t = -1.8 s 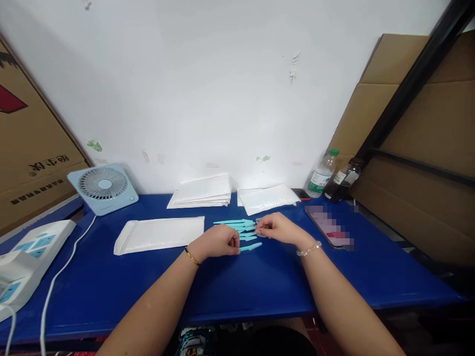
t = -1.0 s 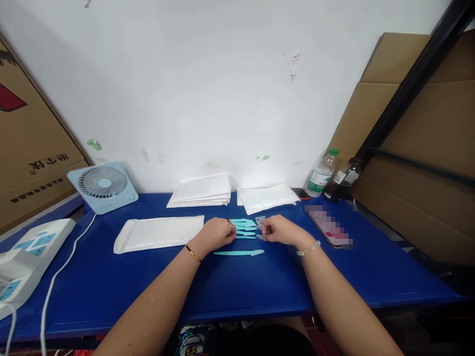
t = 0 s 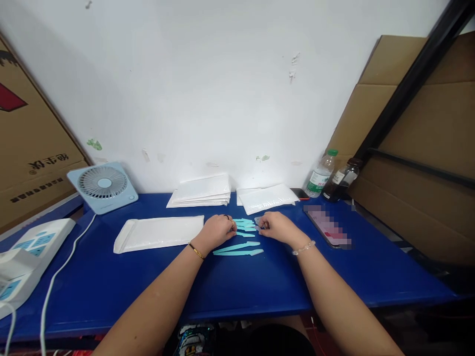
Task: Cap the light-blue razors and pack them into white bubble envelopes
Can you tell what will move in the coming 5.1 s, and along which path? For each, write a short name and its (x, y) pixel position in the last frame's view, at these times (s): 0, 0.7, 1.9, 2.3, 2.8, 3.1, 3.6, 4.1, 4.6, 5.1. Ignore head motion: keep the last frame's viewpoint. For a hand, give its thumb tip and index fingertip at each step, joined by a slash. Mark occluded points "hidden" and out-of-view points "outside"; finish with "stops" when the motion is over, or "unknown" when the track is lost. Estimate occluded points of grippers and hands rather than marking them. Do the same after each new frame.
light-blue razor: hidden hidden hidden (238, 229) (237, 231) (236, 230) (236, 233) (238, 234) (240, 239) (240, 239)
clear razor cap: hidden hidden hidden (268, 226) (271, 256) (268, 251) (265, 233) (255, 233) hidden hidden
right hand: (263, 230)/(263, 230) (266, 237)/(263, 239) (263, 239)/(262, 244) (271, 230)/(273, 229) (269, 241)/(268, 239) (279, 253)/(274, 252) (273, 237)/(269, 237) (260, 234)/(257, 238) (275, 224)/(271, 223) (266, 231)/(261, 233)

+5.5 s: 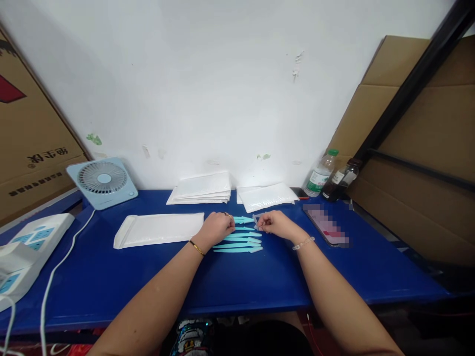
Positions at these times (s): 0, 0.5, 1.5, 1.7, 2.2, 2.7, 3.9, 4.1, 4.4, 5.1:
light-blue razor: (237, 228) (237, 229) hidden hidden hidden (241, 238) stops
right hand: (263, 229)/(258, 230) (259, 227)/(256, 231) (265, 231)/(263, 229) (265, 229)/(263, 228) (264, 230)/(261, 230) (256, 222)/(259, 224) (258, 224)/(258, 226) (256, 225)/(257, 227) (255, 226)/(256, 228) (273, 219)/(269, 218)

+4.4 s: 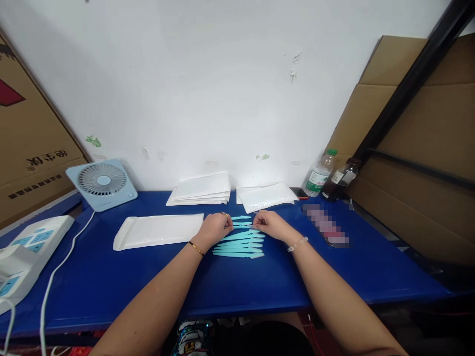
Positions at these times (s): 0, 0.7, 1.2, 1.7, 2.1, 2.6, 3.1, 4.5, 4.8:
left hand: (232, 228)/(231, 229) (229, 223)/(228, 226) (231, 222)/(229, 226) (231, 223)/(230, 227) (229, 218)/(229, 216) (229, 220)/(228, 220) (230, 221)/(229, 222) (278, 261)/(261, 228) (248, 267)/(242, 231)
right hand: (255, 226)/(255, 228) (273, 219)/(269, 218) (262, 221)/(260, 224) (260, 222)/(258, 225) (261, 213)/(260, 213) (257, 221)/(257, 219) (255, 220)/(255, 221) (238, 260)/(235, 247) (238, 265)/(241, 270)

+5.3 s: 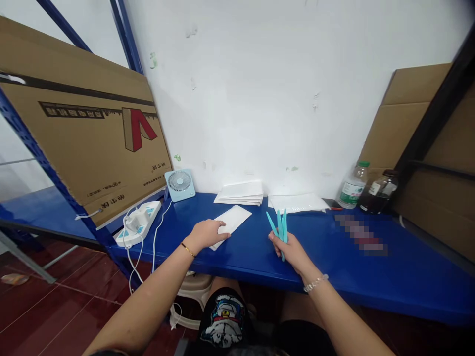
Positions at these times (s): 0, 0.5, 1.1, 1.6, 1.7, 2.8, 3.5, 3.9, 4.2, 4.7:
white bubble envelope: (228, 224) (238, 229) (251, 226) (248, 223) (248, 223) (246, 227) (246, 231) (266, 227) (268, 225) (271, 225)
bunch of light-blue razors: (281, 232) (311, 227) (301, 226) (293, 235) (293, 234) (304, 234) (318, 238) (311, 212) (299, 203) hidden
left hand: (228, 235)/(223, 227) (219, 243)/(242, 218) (249, 246)/(273, 230) (262, 239)/(273, 223) (262, 239)/(273, 223) (311, 260)/(289, 260) (253, 245)/(258, 223) (270, 239)/(275, 221) (278, 236)/(281, 216) (276, 231)/(276, 214)
right hand: (271, 236)/(271, 239) (294, 224)/(293, 232) (295, 238)/(296, 239) (299, 243)/(298, 244) (302, 242)/(299, 242) (316, 232)/(291, 213) (308, 223)/(312, 225) (318, 188)/(321, 194) (294, 187)/(294, 190) (296, 202)/(293, 194)

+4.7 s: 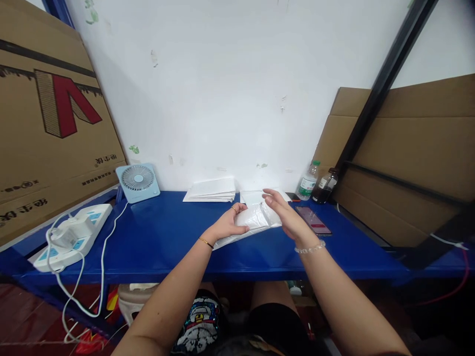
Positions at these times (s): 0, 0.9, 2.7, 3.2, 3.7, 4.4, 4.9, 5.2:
white bubble envelope: (267, 197) (267, 197) (267, 200) (252, 219) (245, 212) (231, 191) (207, 171) (178, 217)
bunch of light-blue razors: hidden hidden hidden hidden hidden (258, 212) (245, 215) (247, 217)
left hand: (250, 229)/(248, 211) (230, 238)/(239, 226) unknown
right hand: (268, 199)/(265, 192) (253, 226)/(247, 217) (263, 204)/(262, 207) (244, 237)/(237, 208) (236, 218)/(233, 197) (256, 228)/(252, 207) (251, 223)/(248, 213) (259, 209)/(256, 206)

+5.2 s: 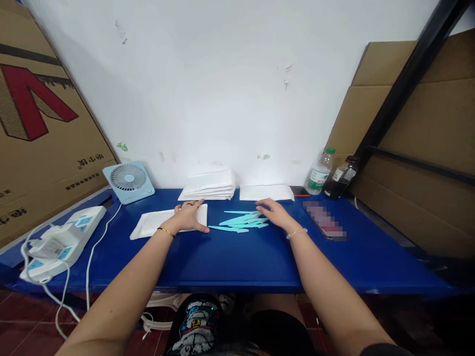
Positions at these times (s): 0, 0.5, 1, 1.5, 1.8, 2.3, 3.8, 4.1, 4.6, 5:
left hand: (208, 228)/(205, 199) (233, 213)/(232, 213) (231, 209)/(229, 207) (237, 215)/(235, 216) (236, 214)/(236, 214) (236, 211)/(234, 210) (240, 218)/(239, 220) (235, 212)/(234, 213) (240, 217)/(238, 219) (239, 215)/(237, 216)
right hand: (258, 209)/(255, 205) (257, 213)/(258, 213) (258, 208)/(259, 208) (252, 212)/(252, 213) (251, 212)/(251, 212) (254, 212)/(254, 211) (256, 216)/(256, 217) (260, 212)/(261, 211) (260, 216)/(259, 217) (268, 228)/(266, 223)

